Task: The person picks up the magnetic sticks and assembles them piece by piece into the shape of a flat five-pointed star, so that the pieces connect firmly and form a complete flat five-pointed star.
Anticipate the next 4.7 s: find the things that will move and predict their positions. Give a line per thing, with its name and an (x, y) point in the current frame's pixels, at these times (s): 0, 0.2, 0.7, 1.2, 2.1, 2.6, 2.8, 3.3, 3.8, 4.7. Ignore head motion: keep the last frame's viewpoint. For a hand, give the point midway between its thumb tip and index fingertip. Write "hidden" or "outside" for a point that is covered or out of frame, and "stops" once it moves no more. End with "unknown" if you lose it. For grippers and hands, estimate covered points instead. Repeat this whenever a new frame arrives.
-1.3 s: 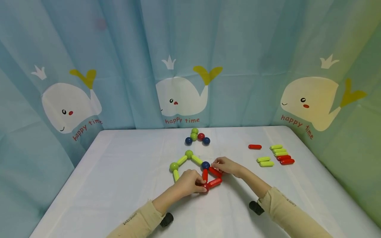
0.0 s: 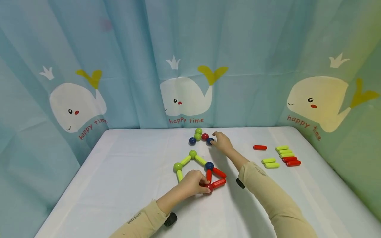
red magnetic stick: (219, 173) (219, 173) (219, 173) (219, 173) (219, 173) (219, 173) (219, 173) (219, 173) (219, 174) (213, 188)
blue magnetic ball: (210, 141) (210, 141) (208, 144) (209, 146) (217, 156) (226, 166) (229, 171) (229, 179) (229, 181) (217, 200)
left hand: (217, 188) (217, 188) (217, 188) (217, 188) (217, 188) (217, 189) (217, 189) (217, 188) (216, 190) (199, 192)
right hand: (219, 139) (218, 141) (214, 145) (214, 146) (224, 156) (233, 167) (236, 172) (236, 181) (235, 183) (225, 203)

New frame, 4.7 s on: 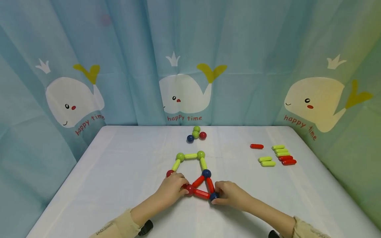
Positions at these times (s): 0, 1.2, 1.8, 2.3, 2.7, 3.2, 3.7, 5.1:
magnetic stick-and-ball frame: (190, 171) (182, 172) (182, 172) (183, 173) (184, 172) stops
red magnetic stick: (210, 186) (190, 196) (190, 195) (191, 196) (194, 194) (195, 194) (196, 194) (200, 191)
blue magnetic ball: (214, 197) (186, 209) (186, 209) (186, 209) (191, 208) (191, 208) (193, 208) (199, 205)
lime green magnetic stick: (268, 163) (268, 163) (268, 164) (267, 164) (266, 166) (259, 166) (246, 166) (212, 178)
left hand: (196, 189) (178, 186) (196, 184) (204, 183) (206, 182) (206, 181) (207, 181) (210, 179)
right hand: (222, 200) (251, 174) (270, 165) (273, 165) (272, 168) (265, 167) (249, 168) (216, 180)

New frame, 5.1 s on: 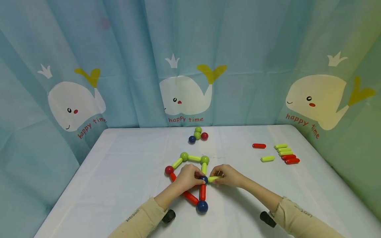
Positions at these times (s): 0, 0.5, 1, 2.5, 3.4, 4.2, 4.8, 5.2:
lime green magnetic stick: (267, 159) (267, 159) (267, 159) (267, 159) (265, 157) (252, 156) (226, 158) (214, 160)
right hand: (219, 181) (219, 179) (225, 175) (270, 161) (270, 160) (257, 158) (232, 159) (221, 161)

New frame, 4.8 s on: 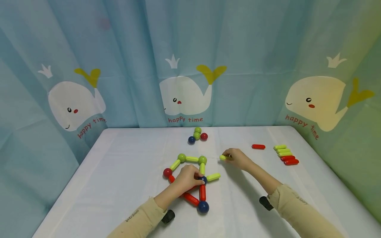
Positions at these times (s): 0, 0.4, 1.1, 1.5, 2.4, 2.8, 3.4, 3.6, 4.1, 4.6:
magnetic stick-and-ball frame: (188, 173) (187, 173) (187, 174) (186, 173) (180, 174) stops
red magnetic stick: (203, 193) (203, 193) (203, 192) (202, 192) (194, 195) stops
blue magnetic ball: (203, 207) (203, 207) (204, 206) (203, 207) (193, 209) stops
lime green magnetic stick: (213, 177) (213, 177) (212, 174) (211, 174) (205, 177) stops
lime green magnetic stick: (226, 158) (213, 161) (211, 164) (211, 164) (205, 167) stops
left hand: (212, 180) (212, 180) (211, 181) (210, 181) (202, 182) stops
right hand: (231, 159) (220, 162) (217, 164) (216, 164) (210, 164) (208, 143) (203, 136) (201, 137) (202, 138) (204, 137)

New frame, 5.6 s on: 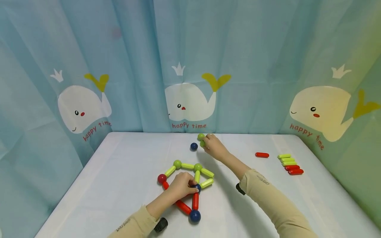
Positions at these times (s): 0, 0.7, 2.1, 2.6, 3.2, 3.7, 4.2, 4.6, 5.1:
magnetic stick-and-ball frame: (183, 180) (183, 179) (182, 180) (182, 180) (190, 175) (195, 175) stops
red magnetic stick: (196, 201) (196, 201) (196, 201) (194, 204) (184, 204) hidden hidden hidden hidden
blue magnetic ball: (195, 216) (194, 216) (195, 216) (191, 218) (175, 210) hidden hidden hidden (161, 191)
lime green magnetic stick: (207, 183) (207, 182) (207, 183) (207, 187) (207, 195) (201, 201) (192, 202) stops
lime green magnetic stick: (207, 173) (207, 172) (207, 173) (209, 177) (215, 187) (214, 197) (206, 201) stops
green magnetic ball: (203, 144) (211, 155) (216, 179) (218, 184) (219, 199) (212, 212) (199, 215) stops
left hand: (205, 189) (205, 189) (205, 189) (207, 192) (205, 194) (201, 196) (194, 194) (195, 193) (206, 194)
right hand: (210, 145) (217, 156) (223, 180) (225, 185) (227, 202) (225, 207) (239, 188) (255, 176) (278, 162)

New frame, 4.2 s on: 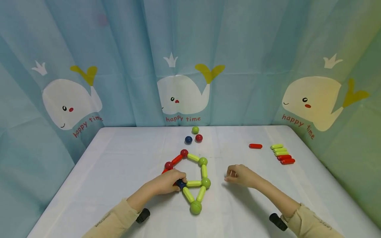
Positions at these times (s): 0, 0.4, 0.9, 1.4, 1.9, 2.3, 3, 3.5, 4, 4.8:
lime green magnetic stick: (282, 153) (282, 153) (281, 153) (281, 153) (281, 153) (280, 151) (273, 148) (257, 151) (235, 158) (213, 162)
left hand: (190, 188) (191, 186) (202, 187) (214, 183) (212, 186) stops
right hand: (234, 180) (249, 168) (271, 153) (289, 151) (290, 155) (290, 153) (277, 148) (262, 151) (241, 158) (219, 162)

